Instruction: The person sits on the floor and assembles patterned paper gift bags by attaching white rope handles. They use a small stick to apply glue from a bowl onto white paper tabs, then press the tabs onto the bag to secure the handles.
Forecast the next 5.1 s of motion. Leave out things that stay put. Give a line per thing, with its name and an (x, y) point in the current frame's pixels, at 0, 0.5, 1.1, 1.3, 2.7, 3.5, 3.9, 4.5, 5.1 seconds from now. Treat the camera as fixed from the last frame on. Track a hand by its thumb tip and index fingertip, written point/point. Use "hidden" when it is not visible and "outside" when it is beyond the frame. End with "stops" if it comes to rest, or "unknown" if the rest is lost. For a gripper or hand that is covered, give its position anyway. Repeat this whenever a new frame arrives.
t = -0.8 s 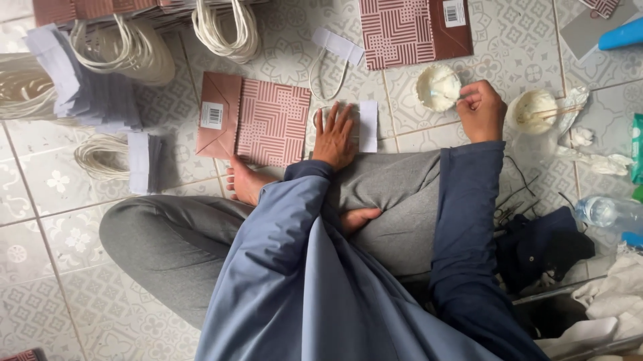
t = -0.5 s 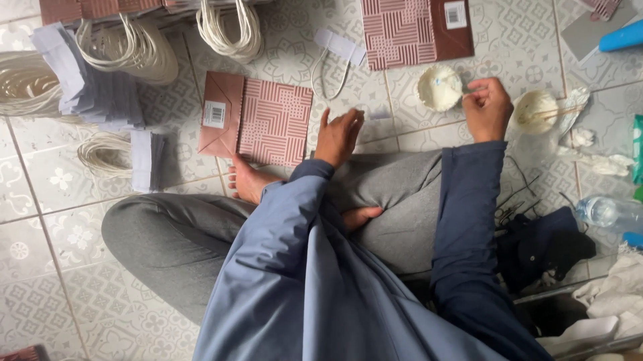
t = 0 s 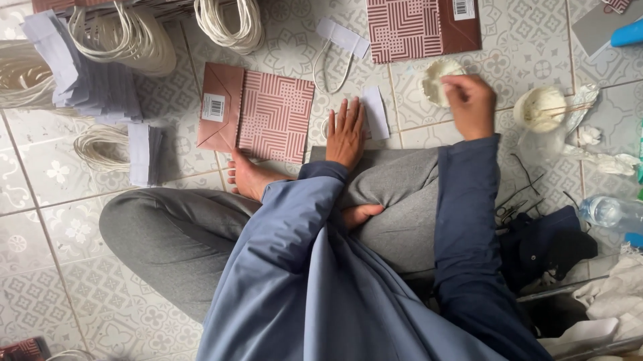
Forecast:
small white glue brush with blue tip: (438, 82) (387, 112) (386, 102) (388, 121) (391, 128) (390, 124) (392, 131) (392, 114) (395, 125)
right hand: (446, 86)/(442, 78) (406, 109)/(400, 108) (405, 104)/(399, 101) (410, 118)/(404, 116) (409, 127)/(404, 124) (413, 122)/(408, 119) (415, 129)/(410, 128) (416, 114)/(410, 113) (419, 122)/(411, 123)

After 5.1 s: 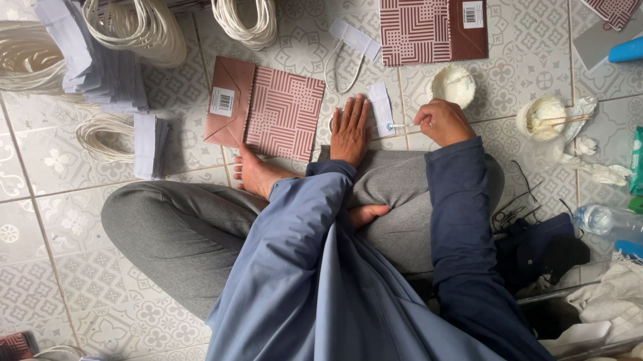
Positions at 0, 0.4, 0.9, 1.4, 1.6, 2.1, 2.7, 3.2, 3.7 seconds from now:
small white glue brush with blue tip: (402, 125) (396, 93) (398, 115) (397, 87) (395, 93) (399, 121) (463, 90) (465, 89) (459, 89)
right hand: (425, 123)/(418, 124) (416, 99)/(410, 98) (418, 119)/(411, 122) (413, 95)/(408, 89) (411, 98)/(407, 97) (419, 121)/(415, 123) (476, 104)/(471, 95) (466, 106)/(469, 98) (475, 102)/(490, 88)

